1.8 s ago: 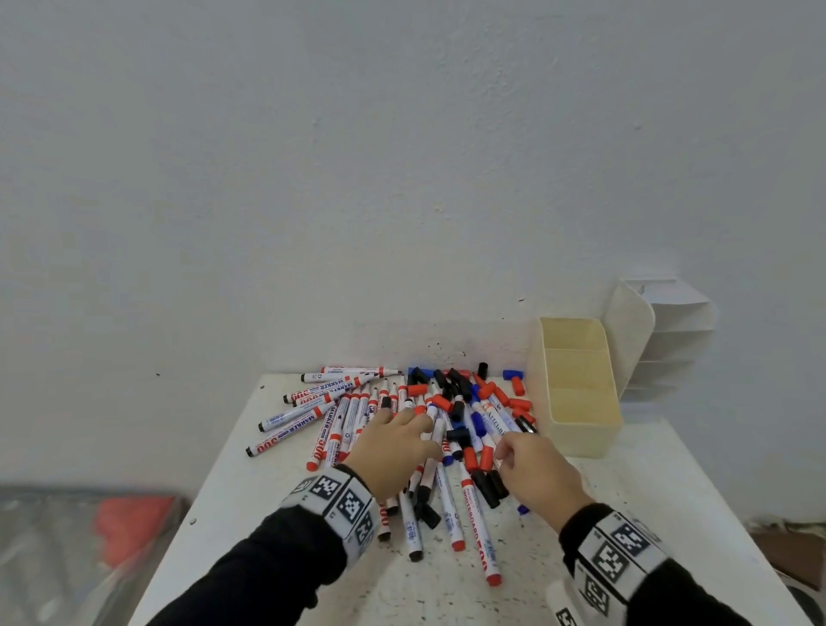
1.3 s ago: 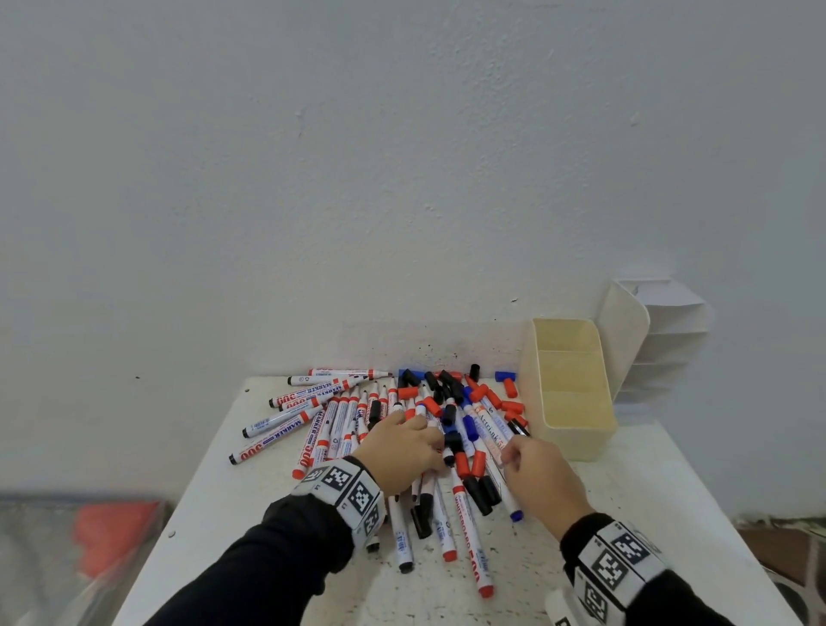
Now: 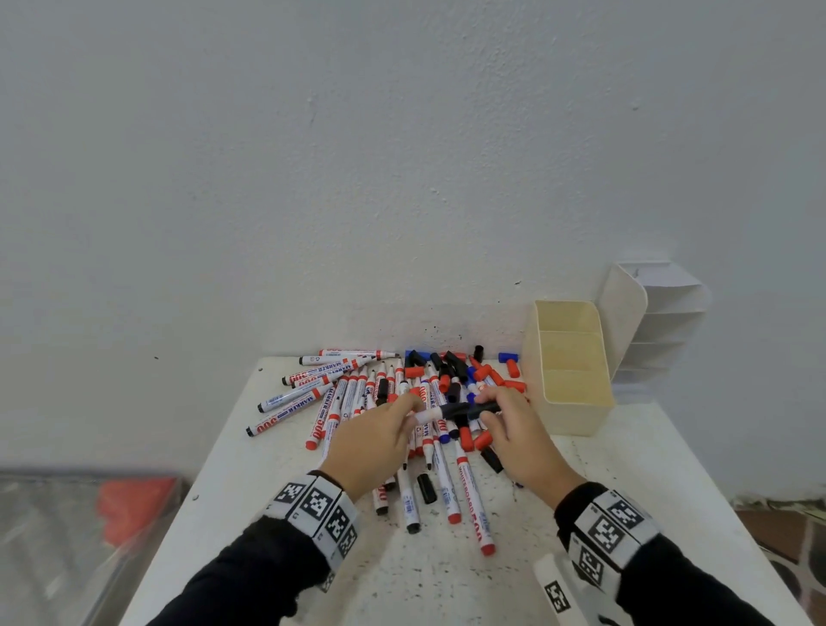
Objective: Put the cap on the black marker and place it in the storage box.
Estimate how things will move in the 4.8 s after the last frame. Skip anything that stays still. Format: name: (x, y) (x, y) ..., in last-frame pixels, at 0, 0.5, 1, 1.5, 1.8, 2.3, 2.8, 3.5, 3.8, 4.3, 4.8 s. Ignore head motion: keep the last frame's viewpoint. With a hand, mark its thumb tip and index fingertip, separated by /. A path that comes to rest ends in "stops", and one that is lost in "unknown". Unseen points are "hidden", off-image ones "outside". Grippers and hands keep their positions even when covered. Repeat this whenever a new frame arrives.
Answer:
black marker with black neck: (435, 413) (443, 435) (474, 421) (653, 307) (687, 294) (643, 305) stops
black cap: (484, 408) (472, 427) (508, 391) (700, 284) (719, 287) (650, 304) (660, 304) stops
red marker: (475, 503) (475, 503) (475, 503) (475, 503) (475, 503) (475, 503) (475, 503) (464, 436) (441, 431) (440, 430) (449, 443)
red cap: (483, 440) (483, 440) (483, 440) (483, 440) (483, 440) (483, 440) (483, 440) (483, 440) (482, 439) (480, 396) (472, 425)
left hand: (418, 407)/(424, 403) (446, 433)/(445, 420) (483, 424)/(487, 434) (494, 468)/(465, 471) (482, 474)/(464, 461) (480, 471)/(465, 431) (476, 471)/(464, 437) (460, 436)/(450, 427) (438, 426)/(430, 412) (431, 428)/(427, 422) (446, 435)/(445, 427)
right hand: (482, 409)/(471, 398) (470, 397)/(473, 433) (480, 378)/(487, 405) (678, 283)/(679, 271) (704, 288)/(707, 277) (632, 302)/(644, 300) (637, 308)/(654, 296) (513, 374)/(505, 371) (476, 435)/(473, 421) (470, 398)/(477, 391) (465, 386)/(469, 417)

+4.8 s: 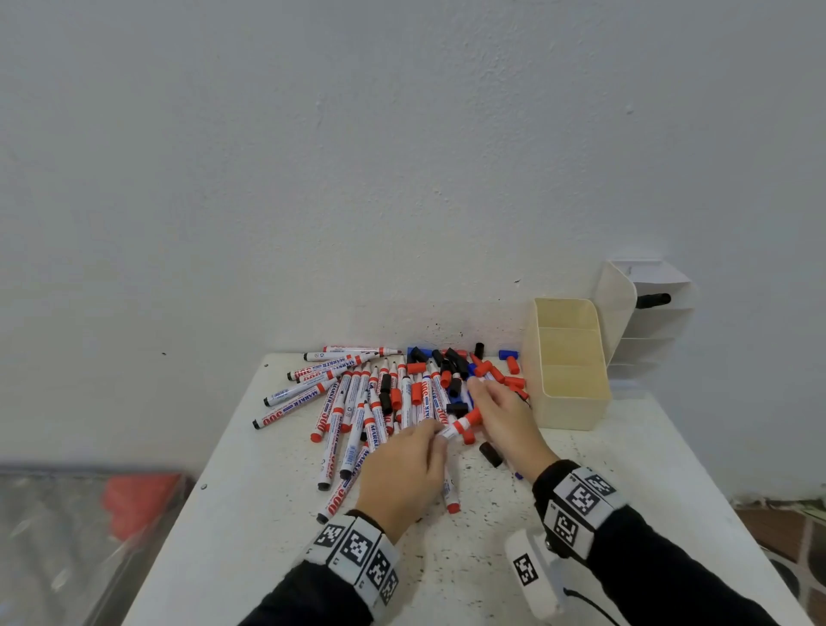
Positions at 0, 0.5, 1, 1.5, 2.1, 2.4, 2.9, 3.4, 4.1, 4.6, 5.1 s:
red marker: (450, 432) (466, 419) (577, 323) (562, 350) stops
red cap: (472, 418) (477, 406) (600, 303) (563, 346) stops
red marker: (449, 489) (449, 489) (449, 489) (449, 489) (445, 427) (416, 397) (419, 384) (417, 388) (425, 409) (445, 422) (451, 415)
red cap: (469, 436) (469, 436) (469, 436) (469, 436) (469, 436) (469, 436) (469, 436) (469, 431) (470, 380) (466, 411) (463, 403)
left hand: (447, 425)/(446, 419) (470, 418)/(477, 443) (463, 449)/(434, 457) (456, 449)/(438, 460) (435, 423)/(426, 413) (412, 406)/(396, 381) (408, 405)/(422, 407) (408, 402)/(420, 414) (416, 405)/(413, 410) (436, 416)/(438, 423) (448, 414)/(451, 449)
right hand: (466, 379)/(469, 409) (471, 371)/(480, 403) (581, 298)/(587, 303) (541, 341)/(547, 334) (475, 416)/(468, 409) (467, 405)/(458, 385) (466, 402)/(452, 382) (455, 446)/(467, 420) (467, 382)/(456, 374) (458, 376)/(474, 411) (460, 370)/(471, 404)

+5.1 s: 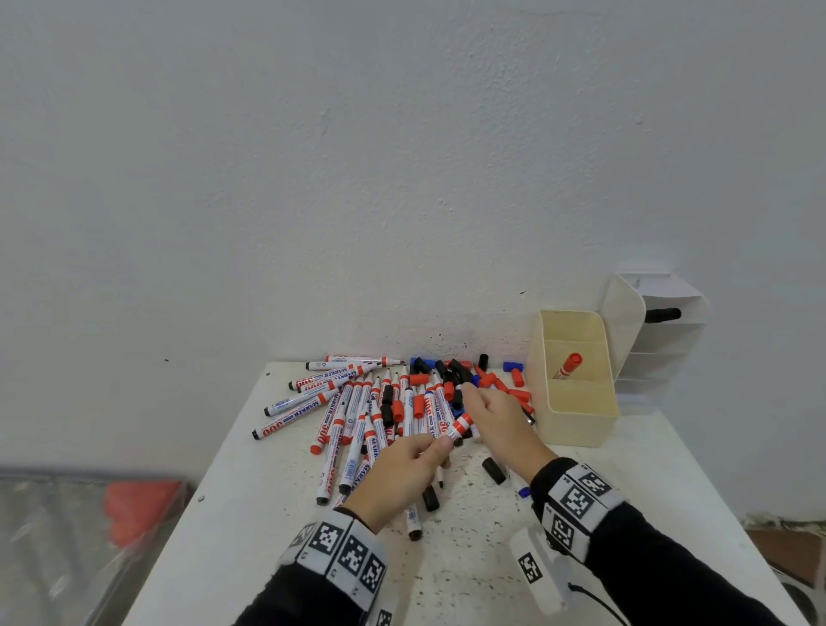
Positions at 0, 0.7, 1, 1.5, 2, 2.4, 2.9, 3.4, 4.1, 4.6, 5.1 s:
red marker: (453, 432) (570, 326) (582, 330) (560, 364) (554, 369) stops
red cap: (466, 419) (607, 301) (616, 304) (557, 358) stops
black marker with red label: (413, 519) hidden hidden hidden (392, 415) (401, 433) (404, 450) (422, 469) (446, 422) (567, 327) (579, 336)
black cap: (430, 498) (430, 498) (430, 498) (430, 498) (425, 495) (453, 430) (449, 423) (453, 452) (472, 363) (580, 313) (590, 327)
left hand: (451, 430)/(453, 467) (427, 481)/(402, 469) (422, 479)/(401, 462) (406, 453)/(385, 442) (384, 425)/(373, 413) (379, 440)/(379, 438) (378, 448)/(380, 441) (410, 468)/(408, 472) (412, 419)/(425, 450) (386, 444)/(368, 448) (381, 451)/(368, 430)
right hand: (463, 384)/(474, 420) (599, 300)/(598, 284) (609, 305)/(606, 291) (544, 359)/(549, 345) (410, 507)/(414, 483) (447, 431)/(433, 414) (461, 417)/(439, 407) (446, 412)/(459, 452) (447, 353)/(460, 369) (570, 309)/(570, 296) (522, 322)/(514, 319)

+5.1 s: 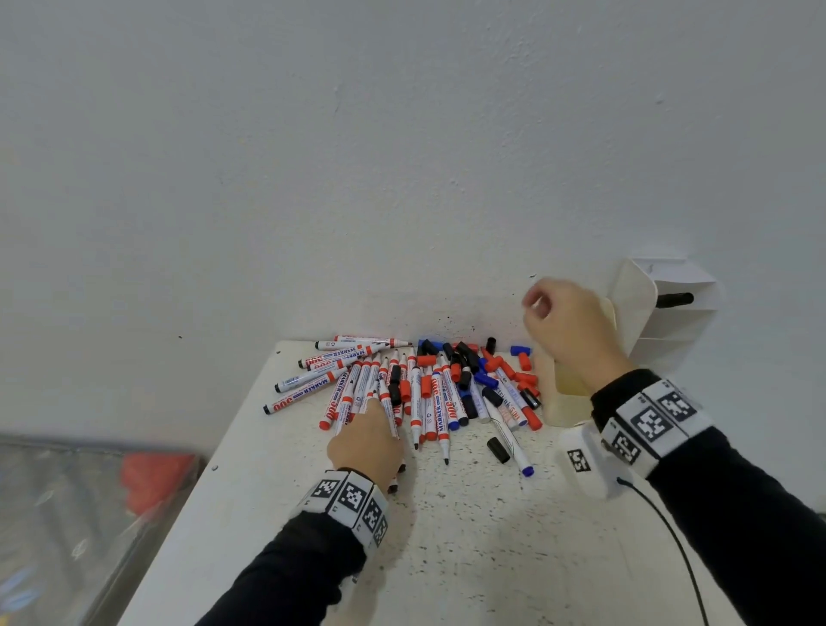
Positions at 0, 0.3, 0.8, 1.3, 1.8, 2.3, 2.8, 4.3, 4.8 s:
black marker with red label: hidden (381, 408) (414, 401) (420, 411) (444, 421) (487, 333) (568, 308) (559, 319) (559, 319)
black cap: (498, 449) (495, 449) (469, 371) (442, 395) (454, 405) (524, 294) (582, 295) (563, 311) (563, 311)
left hand: (389, 427)/(376, 407) (392, 413)/(370, 395) (412, 401)/(407, 394) (421, 407)/(418, 400) (451, 415)/(443, 449) (416, 390)/(408, 397) (407, 412)/(386, 416) (412, 401)/(413, 399) (408, 407)/(415, 400)
right hand: (531, 303)/(523, 301) (489, 441)/(492, 423) (459, 368)/(463, 359) (444, 375)/(453, 387) (445, 377)/(458, 409) (505, 295)/(505, 292) (576, 293)/(573, 281) (460, 376)/(446, 364) (468, 372)/(460, 368)

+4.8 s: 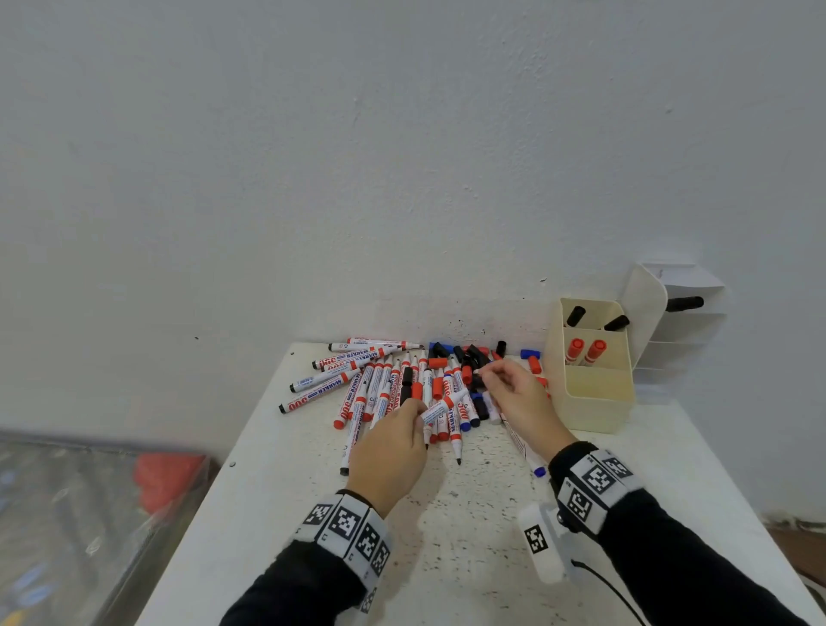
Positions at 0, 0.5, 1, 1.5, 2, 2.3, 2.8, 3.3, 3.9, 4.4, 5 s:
black marker with red label: (440, 408) (456, 428) (465, 396) (609, 299) (590, 317) (602, 326) stops
black cap: (479, 377) (473, 417) (478, 380) (636, 276) (597, 311) (610, 319) stops
black marker with red label: hidden hidden hidden hidden hidden hidden (411, 378) (428, 388) (429, 402) stops
black cap: hidden hidden hidden hidden hidden hidden hidden (461, 367) (458, 382) (457, 383) (456, 390)
left hand: (423, 406)/(429, 399) (454, 426)/(444, 446) (465, 394)/(466, 429) (388, 407)/(374, 395) (388, 412)/(377, 402) (396, 397)/(384, 400) (404, 383)/(397, 373) (420, 385)/(415, 377) (418, 401)/(414, 395) (417, 404)/(414, 400) (423, 405)/(419, 404)
right hand: (481, 373)/(473, 369) (459, 380)/(464, 410) (461, 352)/(471, 374) (622, 272)/(625, 263) (590, 309)/(585, 299) (520, 308)/(509, 307) (470, 391)/(472, 380) (471, 357)/(456, 357) (470, 368)/(451, 366) (471, 370)/(454, 367) (454, 375)/(461, 372)

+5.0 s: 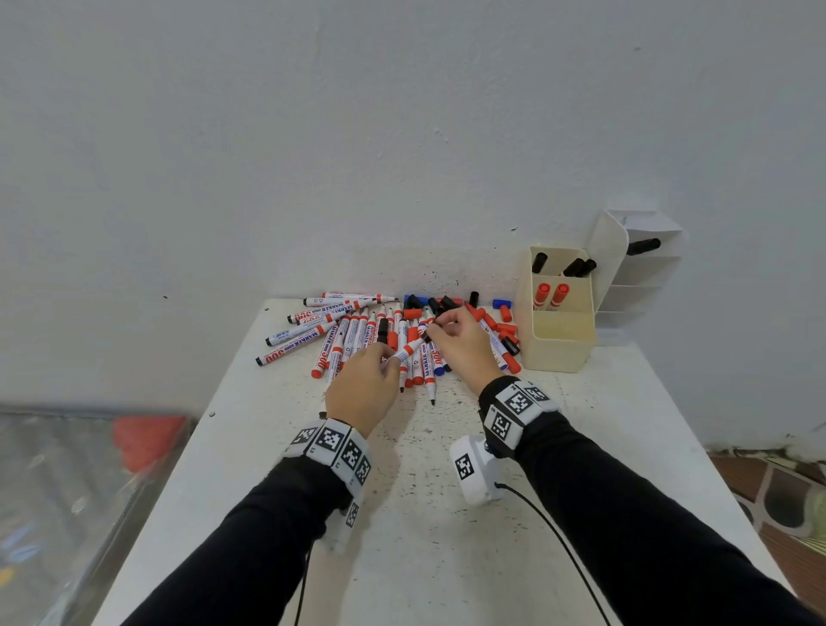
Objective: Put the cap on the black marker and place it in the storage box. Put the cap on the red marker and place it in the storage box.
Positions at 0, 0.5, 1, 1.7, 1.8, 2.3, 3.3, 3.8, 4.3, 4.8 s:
black marker with red label: (407, 351) (426, 357) (423, 353) (571, 234) (570, 238) (540, 268) stops
black cap: (429, 334) hidden hidden (587, 214) (580, 220) (544, 260) stops
uncapped marker with red label: hidden hidden hidden hidden (375, 356) (401, 342) (397, 336) (388, 337) stops
red cap: hidden hidden hidden hidden hidden hidden (413, 336) (413, 336) (414, 329) (450, 325)
left hand: (397, 350)/(394, 350) (420, 357)/(414, 371) (426, 344)/(429, 375) (361, 385)/(353, 373) (371, 370)/(361, 364) (401, 357)/(389, 339) (392, 349)/(384, 331) (380, 347)/(374, 330) (376, 337)/(374, 322) (385, 332)/(380, 336)
right hand: (427, 321)/(433, 319) (441, 324)/(444, 354) (423, 317)/(429, 342) (577, 214)/(578, 204) (572, 220)/(574, 209) (548, 258)/(543, 257) (446, 368)/(424, 353) (429, 356)/(414, 324) (411, 333)/(415, 312) (450, 324)/(443, 315)

